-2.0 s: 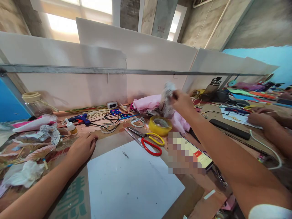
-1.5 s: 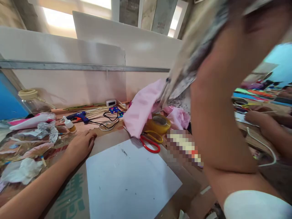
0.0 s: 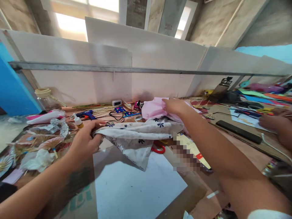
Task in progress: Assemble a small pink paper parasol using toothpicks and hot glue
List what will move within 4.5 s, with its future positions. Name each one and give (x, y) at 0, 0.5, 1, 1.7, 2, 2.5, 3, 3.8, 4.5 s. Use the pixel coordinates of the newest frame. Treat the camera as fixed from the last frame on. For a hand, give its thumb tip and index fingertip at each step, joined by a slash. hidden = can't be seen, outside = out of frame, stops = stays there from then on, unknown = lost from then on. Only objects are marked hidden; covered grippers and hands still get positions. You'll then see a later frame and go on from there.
white floral-print cloth: (137, 139) (124, 140) (119, 130) (125, 147) (130, 147) (137, 150) (140, 149) (138, 150) (129, 154)
pink cloth: (157, 108) (177, 111) (177, 111) (177, 111) (177, 111) (177, 111) (182, 110) (182, 112) (182, 115)
left hand: (99, 133)/(104, 124) (93, 128)/(95, 116) (87, 114)/(86, 106) (77, 132)/(90, 123) (99, 137)/(102, 132) (121, 154)/(120, 154) (120, 153)/(121, 154) (121, 153)/(120, 154) (104, 128)/(109, 124)
right hand: (163, 107)/(162, 102) (104, 120)/(109, 129) (122, 104)/(119, 104) (122, 130)/(123, 128) (137, 111)/(133, 112) (150, 113)/(149, 110) (160, 107)/(161, 105) (150, 111)/(150, 112) (106, 130)/(105, 129)

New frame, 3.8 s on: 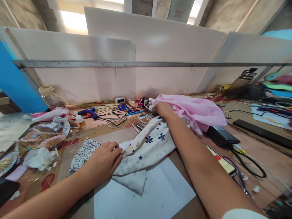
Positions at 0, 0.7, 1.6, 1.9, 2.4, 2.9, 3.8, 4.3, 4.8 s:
white floral-print cloth: (141, 152) (129, 158) (120, 152) (121, 134) (130, 132) (129, 171) (123, 161) (123, 161) (117, 190)
left hand: (121, 155)/(121, 155) (102, 128)/(108, 124) (84, 123)/(83, 124) (95, 129)/(93, 122) (102, 184)/(106, 189) (104, 134)/(107, 123) (77, 116)/(77, 98) (81, 117)/(82, 101) (78, 176)/(85, 193)
right hand: (155, 109)/(154, 110) (104, 131)/(103, 130) (119, 146)/(119, 142) (123, 104)/(121, 108) (131, 94)/(128, 91) (128, 128)/(110, 125) (128, 115)/(130, 115) (119, 115)/(122, 116) (132, 156)/(128, 158)

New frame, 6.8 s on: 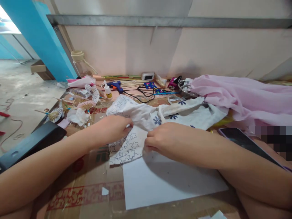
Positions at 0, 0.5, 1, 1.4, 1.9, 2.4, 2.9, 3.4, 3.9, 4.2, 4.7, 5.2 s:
white floral-print cloth: (148, 119) (153, 119) (156, 116) (159, 120) (153, 120) (160, 119) (157, 117) (155, 118) stops
left hand: (128, 128)/(132, 128) (132, 120)/(134, 118) (125, 129)/(127, 127) stops
right hand: (151, 144)/(152, 150) (129, 145)/(130, 141) (130, 149)/(127, 143) (128, 140)/(129, 143) (141, 181)/(149, 186) (143, 164)/(138, 153) (146, 171)/(138, 162) (137, 152)/(137, 143) (139, 164)/(142, 166) (142, 155)/(140, 154) (132, 149)/(133, 148) (137, 140)/(137, 146)

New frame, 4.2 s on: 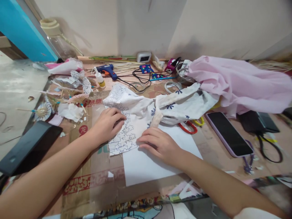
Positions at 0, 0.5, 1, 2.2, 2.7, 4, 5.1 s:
white floral-print cloth: (151, 109) (152, 110) (152, 111) (150, 111) (151, 108) (151, 102) (149, 100)
red and yellow scissors: (189, 125) (189, 125) (189, 125) (189, 125) (188, 125) (152, 121) (166, 119)
left hand: (123, 121)/(125, 120) (123, 121)/(126, 120) (123, 122)/(125, 120) (124, 122)/(124, 121) (131, 136)/(135, 129) (130, 133)/(135, 123) (126, 119)/(124, 122)
right hand: (140, 146)/(138, 144) (131, 140)/(132, 139) (135, 132)/(135, 138) (159, 163)/(155, 167) (191, 125)/(187, 120) (149, 123)/(143, 113) (160, 127)/(156, 117)

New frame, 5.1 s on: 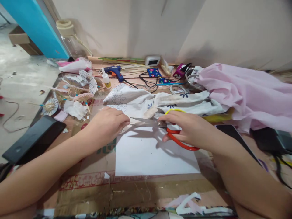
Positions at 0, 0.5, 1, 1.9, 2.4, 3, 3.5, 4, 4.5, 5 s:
white floral-print cloth: (153, 105) (151, 105) (152, 104) (145, 105) (145, 108) (143, 106) (148, 106) (154, 102) (156, 104) (159, 100)
red and yellow scissors: (169, 127) (169, 125) (167, 126) (168, 117) (153, 128) (163, 122) (167, 117) stops
left hand: (127, 122)/(125, 125) (131, 123)/(127, 124) (132, 123)/(127, 125) (109, 122)/(114, 122) (113, 119)/(116, 110) (108, 109)/(113, 105) (113, 113)/(113, 112) (120, 120)/(122, 118) (124, 131)/(129, 129) (119, 121)/(116, 122)
right hand: (162, 134)/(159, 123) (168, 126)/(162, 122) (167, 125)/(161, 124) (163, 121)/(160, 111) (153, 129)/(141, 123) (159, 121)/(153, 111) (134, 119)/(134, 120) (124, 119)/(123, 122) (128, 115)/(126, 115) (126, 119)/(127, 121)

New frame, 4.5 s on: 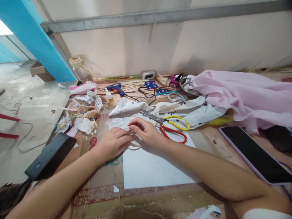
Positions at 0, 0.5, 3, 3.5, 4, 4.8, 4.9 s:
white floral-print cloth: (155, 114) (156, 111) (149, 118) (149, 115) (150, 114) stops
left hand: (129, 142)/(133, 140) (124, 133)/(121, 134) (128, 135)/(126, 130) (126, 134)/(124, 127) (126, 134)/(131, 127) (126, 136)/(131, 129) (126, 136)/(131, 130)

